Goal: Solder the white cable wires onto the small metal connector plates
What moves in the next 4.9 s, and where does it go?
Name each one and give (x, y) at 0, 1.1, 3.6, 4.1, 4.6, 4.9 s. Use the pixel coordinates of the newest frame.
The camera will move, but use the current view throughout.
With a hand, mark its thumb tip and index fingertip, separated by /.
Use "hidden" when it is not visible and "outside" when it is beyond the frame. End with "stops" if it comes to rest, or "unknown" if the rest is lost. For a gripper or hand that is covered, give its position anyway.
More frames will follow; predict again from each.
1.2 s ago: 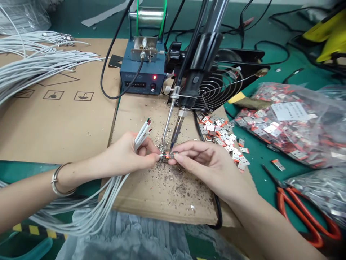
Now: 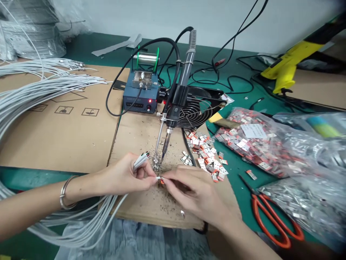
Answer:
bundle of white cables: (103, 215) (109, 207) outside outside outside outside
metal and orange USB connector: (163, 181) (166, 165) hidden hidden hidden hidden
brown cleaning pad: (227, 124) (227, 124) (222, 129) (175, 176) (170, 174) (171, 174)
left hand: (157, 181)/(152, 184) (154, 167)/(152, 171) (30, 237)/(58, 228) unknown
right hand: (166, 180)/(161, 183) (164, 167)/(164, 165) (220, 133)/(220, 128) (174, 176)/(167, 172) (168, 167)/(177, 167) (168, 169)/(178, 169)

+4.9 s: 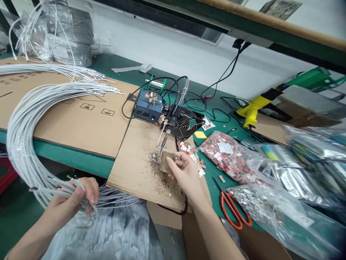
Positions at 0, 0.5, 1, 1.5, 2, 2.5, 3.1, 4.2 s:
bundle of white cables: (48, 188) (48, 188) (49, 196) (56, 199) (56, 199) (57, 202) (58, 205) (55, 203)
left hand: (84, 188)/(92, 203) (87, 185)/(95, 200) (121, 187)/(118, 191) (140, 196)/(137, 202) (138, 204)/(137, 210) (138, 204)/(135, 222) (140, 201)/(140, 207) (138, 203)/(136, 211)

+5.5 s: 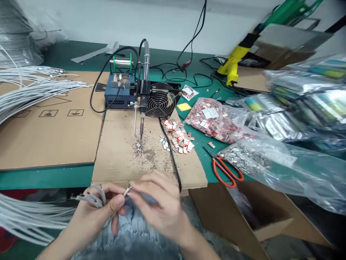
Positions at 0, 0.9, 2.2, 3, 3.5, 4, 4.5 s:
bundle of white cables: (46, 215) (95, 196) (104, 175) (106, 175) (105, 174) (106, 174) (105, 177)
left hand: (126, 194)/(126, 199) (135, 148)/(138, 148) (137, 144)/(141, 146) (137, 145)/(141, 146) (138, 144)/(141, 147) stops
right hand: (139, 187)/(136, 185) (146, 144)/(147, 144) (145, 144)/(144, 142) stops

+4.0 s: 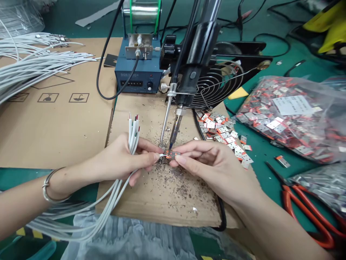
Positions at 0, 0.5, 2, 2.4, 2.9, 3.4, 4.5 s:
bundle of white cables: (110, 202) (108, 204) (109, 203) (109, 204) (100, 236) (95, 248) (109, 213)
metal and orange USB connector: (172, 155) (170, 154) (172, 157) (170, 156) (172, 181) (169, 194) (170, 158)
left hand: (160, 157)/(163, 159) (159, 155)/(159, 157) (160, 158)/(160, 162) (159, 158)/(158, 161) (160, 181)/(155, 183) (164, 191)/(158, 193) (162, 157)/(156, 161)
right hand: (172, 158)/(171, 154) (171, 156)/(170, 154) (174, 158)/(171, 154) (170, 159)/(170, 155) (170, 180)/(169, 181) (178, 195)/(169, 195) (169, 163)/(170, 158)

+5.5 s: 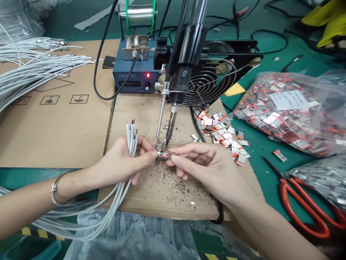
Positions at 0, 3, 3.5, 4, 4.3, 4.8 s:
bundle of white cables: (111, 206) hidden hidden outside outside outside

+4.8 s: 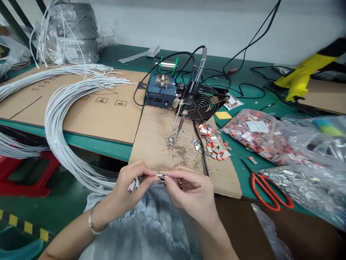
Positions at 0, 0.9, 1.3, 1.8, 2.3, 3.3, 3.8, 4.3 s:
bundle of white cables: (84, 176) (89, 177) (86, 177) (91, 173) (93, 168) (112, 163) (141, 168) (137, 165)
left hand: (157, 178)/(157, 180) (167, 182)/(159, 187) (161, 185)/(157, 196) (167, 186)/(165, 193) (167, 184)/(165, 189) (171, 171)/(164, 178) (167, 139)/(160, 144) (173, 139)/(169, 141)
right hand: (164, 177)/(158, 175) (164, 175)/(164, 184) (162, 191)/(162, 176) (180, 179)/(176, 184) (167, 181)/(170, 188) (184, 172)/(183, 168) (216, 139)/(213, 142) (187, 141)/(189, 145)

